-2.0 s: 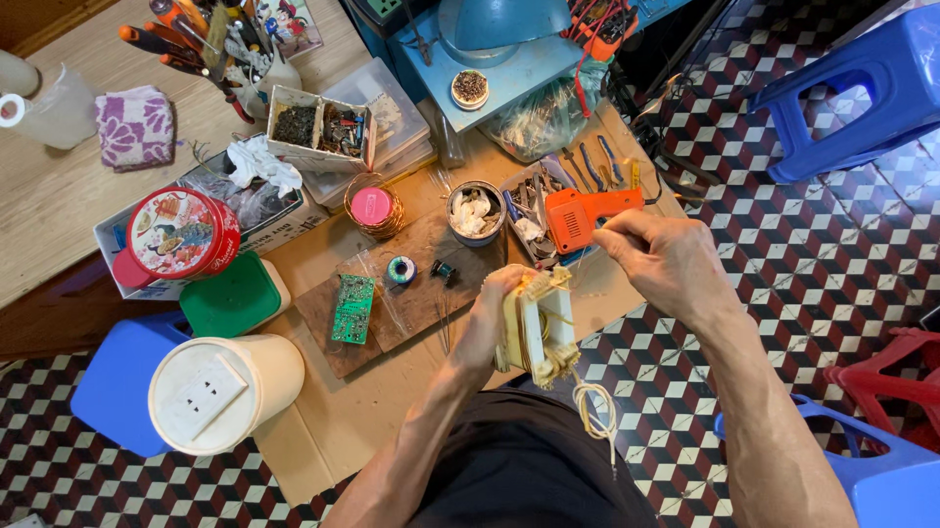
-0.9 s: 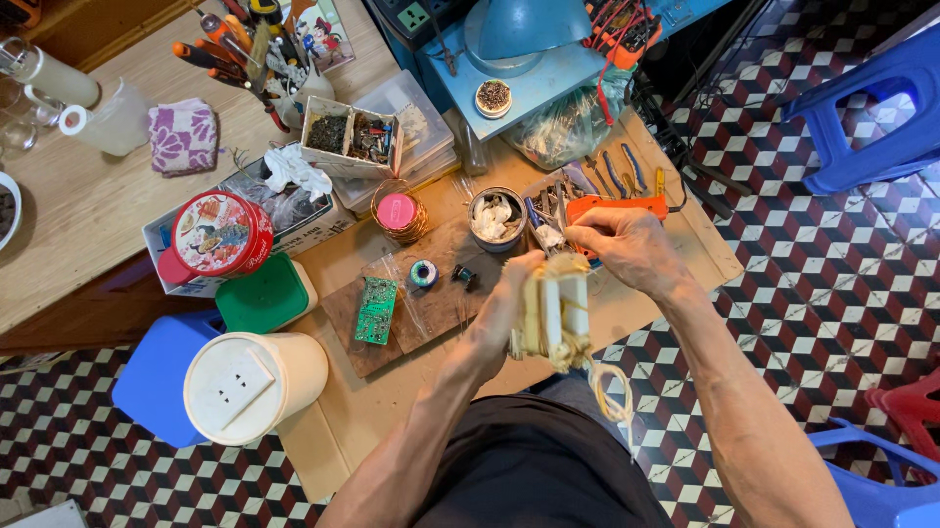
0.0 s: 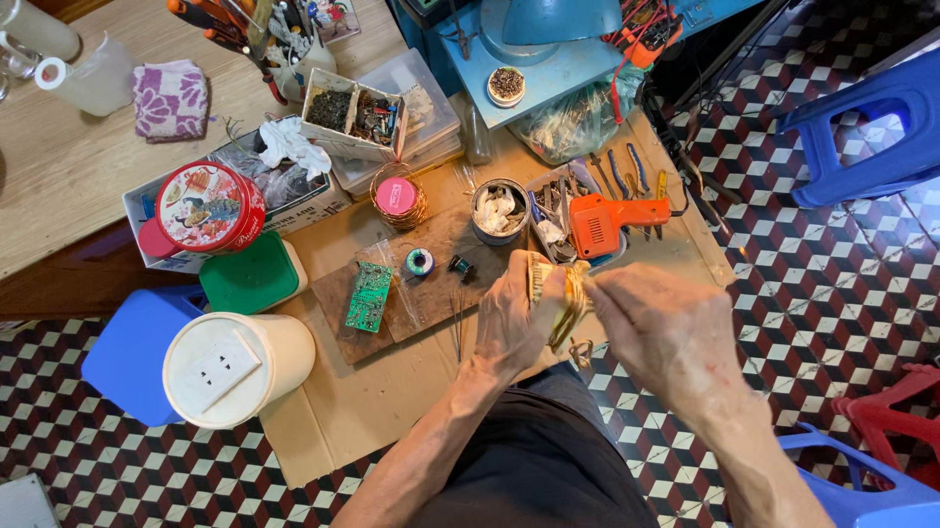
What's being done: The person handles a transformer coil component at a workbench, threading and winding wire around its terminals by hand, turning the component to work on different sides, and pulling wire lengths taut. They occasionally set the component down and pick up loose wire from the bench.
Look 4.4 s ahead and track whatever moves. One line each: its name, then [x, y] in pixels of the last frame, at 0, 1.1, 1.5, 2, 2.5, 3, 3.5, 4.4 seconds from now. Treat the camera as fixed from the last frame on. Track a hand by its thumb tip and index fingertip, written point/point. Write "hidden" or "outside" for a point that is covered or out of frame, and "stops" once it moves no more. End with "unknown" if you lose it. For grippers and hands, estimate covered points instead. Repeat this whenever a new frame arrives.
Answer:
cream transformer bobbin with copper windings: [558, 301] [569, 271] [561, 258] [558, 328] [550, 310] [552, 283] [561, 264] [589, 332]
left hand: [555, 273]/[542, 273] [544, 216]/[544, 244] [530, 204]/[547, 246] [560, 281]/[562, 283] [538, 283]/[543, 274] [549, 262]/[539, 251] [527, 214]/[552, 223] [588, 281]/[598, 297]
right hand: [590, 293]/[593, 284] [573, 354]/[571, 350] [573, 343]/[559, 347] [604, 239]/[604, 234] [594, 241]/[603, 235] [570, 306]/[587, 311] [562, 353]/[555, 348] [620, 314]/[616, 309]

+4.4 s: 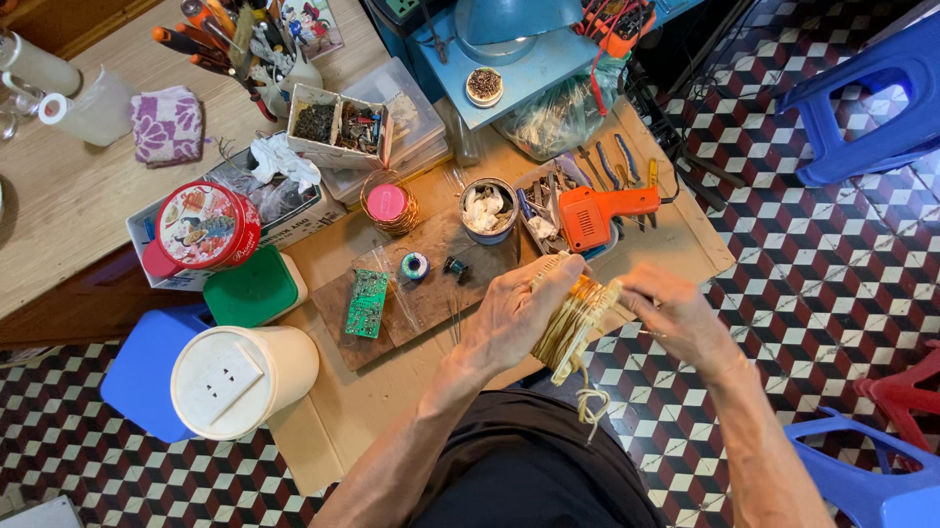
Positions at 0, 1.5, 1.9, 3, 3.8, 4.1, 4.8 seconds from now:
cream transformer bobbin with copper windings: [573, 320] [553, 267] [558, 277] [539, 267] [562, 279] [553, 279] [532, 291]
left hand: [567, 268]/[582, 284] [531, 227]/[539, 252] [562, 240]/[542, 259] [559, 269]/[523, 241] [589, 311]/[543, 245] [573, 301]/[545, 250] [538, 273]/[525, 249]
right hand: [611, 301]/[606, 297] [548, 323]/[548, 307] [558, 331]/[556, 317] [605, 337]/[601, 334] [583, 336]/[573, 317] [574, 338]/[570, 334] [569, 339]/[571, 313]

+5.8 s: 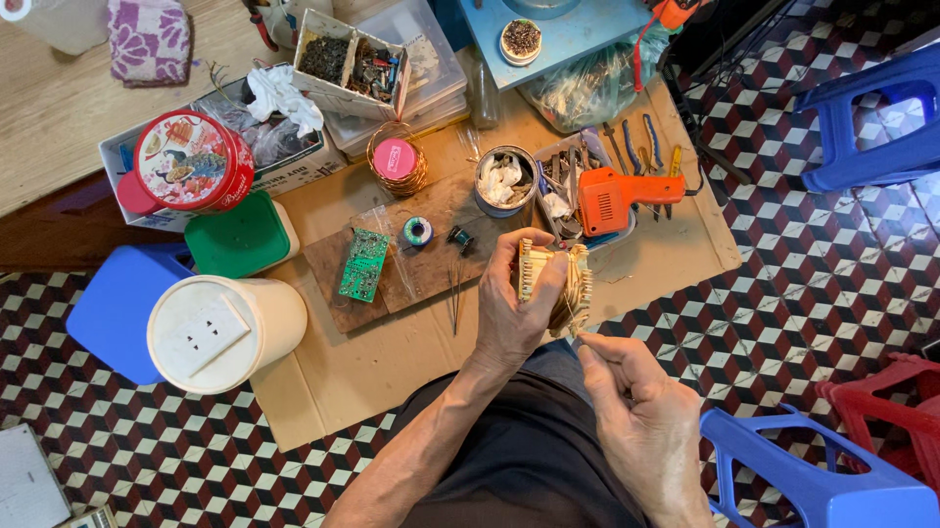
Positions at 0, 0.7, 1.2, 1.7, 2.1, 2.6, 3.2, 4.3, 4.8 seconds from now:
cream transformer bobbin with copper windings: [557, 285] [555, 276] [555, 275] [554, 285] [551, 290] [514, 269] [496, 248] [526, 238] [540, 242]
left hand: [562, 260]/[546, 239] [564, 250]/[545, 233] [571, 259]/[547, 235] [569, 278]/[544, 248] [569, 286]/[548, 254] [524, 257]/[517, 227] [493, 225]/[503, 204] [550, 241]/[519, 198] [567, 247]/[533, 203]
right hand: [589, 359]/[587, 341] [593, 350]/[594, 327] [607, 342]/[612, 328] [632, 340]/[640, 322] [637, 344]/[644, 331] [575, 334]/[581, 314] [535, 298]/[540, 259] [581, 288]/[577, 271] [602, 270]/[610, 261]

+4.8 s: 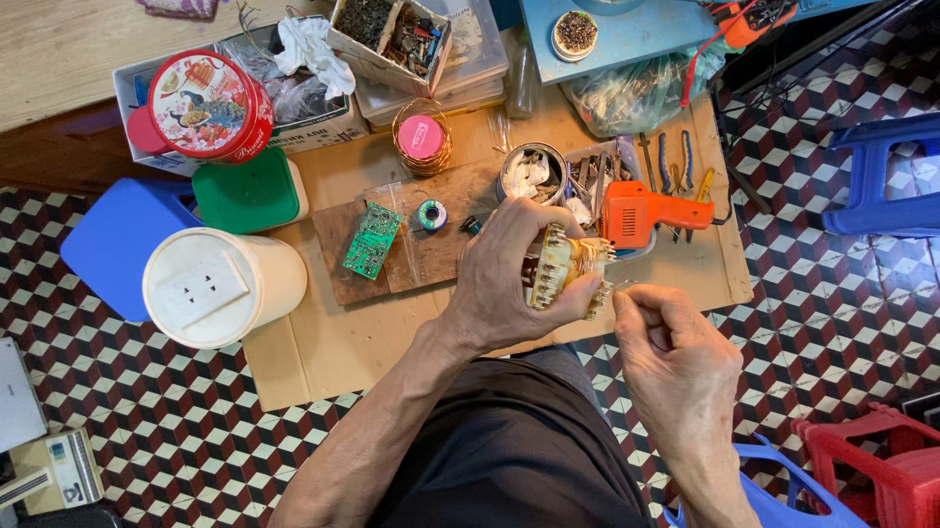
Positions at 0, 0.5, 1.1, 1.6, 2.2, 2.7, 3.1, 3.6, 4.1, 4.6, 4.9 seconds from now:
cream transformer bobbin with copper windings: [567, 270] [564, 277] [558, 281] [557, 304] [553, 306] [570, 325] [572, 320] [573, 323] [544, 341] [542, 316] [544, 322]
left hand: [593, 279]/[567, 228] [590, 287]/[570, 236] [581, 278]/[556, 240] [576, 286]/[556, 258] [581, 287]/[558, 257] [588, 298]/[578, 280] [588, 301]/[567, 272] [592, 304]/[569, 277] [549, 302]/[549, 297] [536, 281]/[534, 264] [551, 294]/[547, 276]
right hand: [623, 304]/[632, 296] [624, 305]/[630, 302] [613, 298]/[619, 297] [603, 305]/[613, 308] [602, 333]/[597, 309] [619, 346]/[616, 328] [619, 350]/[613, 331] [625, 360]/[613, 324] [573, 345]/[571, 321] [579, 345]/[587, 309] [566, 360]/[559, 332]

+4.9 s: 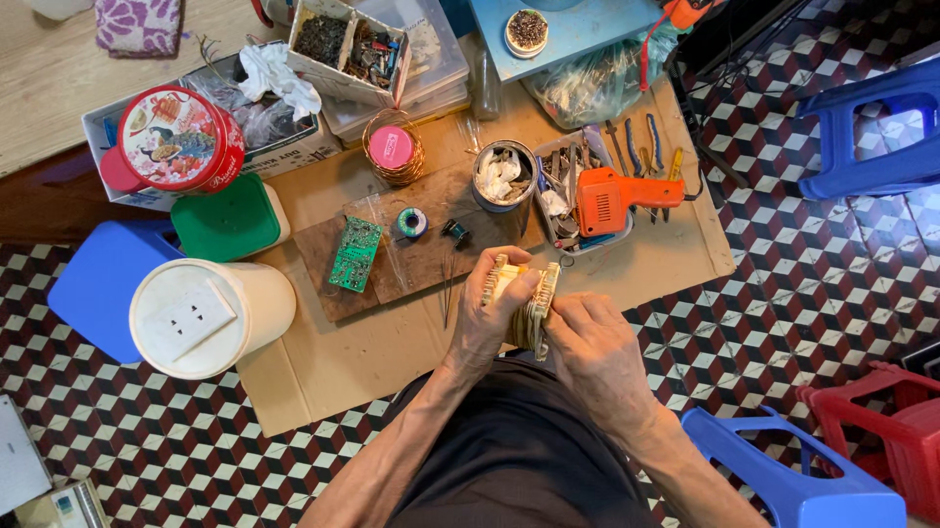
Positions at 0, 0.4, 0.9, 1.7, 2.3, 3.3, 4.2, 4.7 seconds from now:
cream transformer bobbin with copper windings: [521, 302] [500, 280] [511, 282] [419, 294] [409, 255] [404, 272] stops
loose coil of copper wire: [395, 169] [395, 169] [395, 169] [395, 169] [395, 169] [420, 114] [402, 119] [385, 106]
left hand: [530, 278]/[525, 262] [488, 239]/[503, 233] [503, 253]/[503, 244] [397, 266]/[395, 259] [406, 236]/[380, 231] [370, 159]/[379, 171] [332, 130]/[341, 122] [417, 143]/[423, 115]
right hand: [552, 341]/[542, 314] [567, 306]/[558, 284] [523, 289]/[523, 283] [437, 291]/[430, 286] [422, 155]/[432, 141] [427, 81]/[426, 82] [401, 117]/[393, 135] [449, 94]/[443, 83]

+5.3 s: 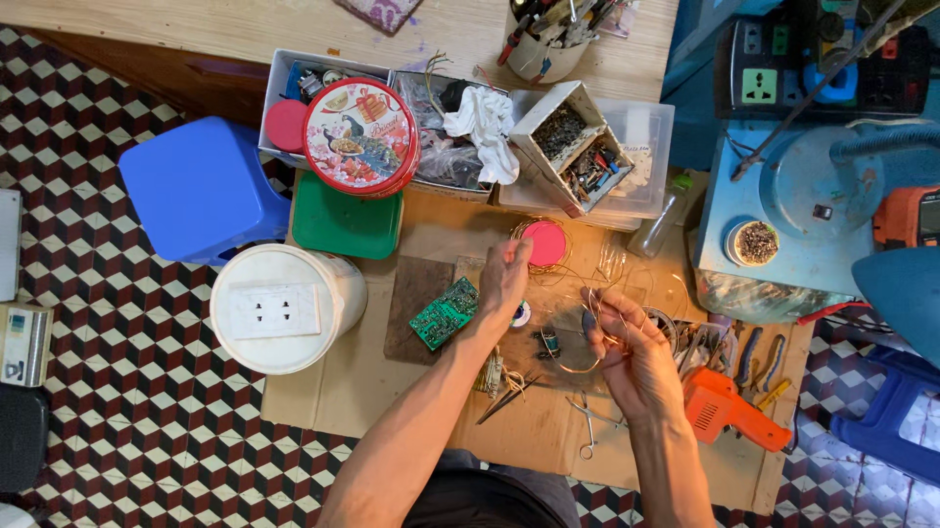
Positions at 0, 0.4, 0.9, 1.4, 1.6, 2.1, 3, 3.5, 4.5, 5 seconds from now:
loose coil of copper wire: [576, 311] [568, 343] [711, 431] [752, 488] [750, 501] [584, 432] outside outside outside outside
left hand: [531, 242]/[525, 255] [531, 253]/[539, 245] [533, 270]/[549, 263] [523, 258]/[518, 254] [516, 257]/[529, 255] [476, 309]/[503, 331] [546, 273]/[546, 261] [559, 352]/[570, 340] [618, 354]/[632, 305] [575, 232]/[569, 250]
right hand: [616, 322]/[611, 295] [592, 355]/[583, 336] [680, 386]/[680, 362] [715, 427]/[711, 398] [704, 435]/[690, 405] [588, 379]/[570, 344] [732, 479]/[703, 480] outside [764, 520]/[727, 513] [677, 502]/[650, 488]

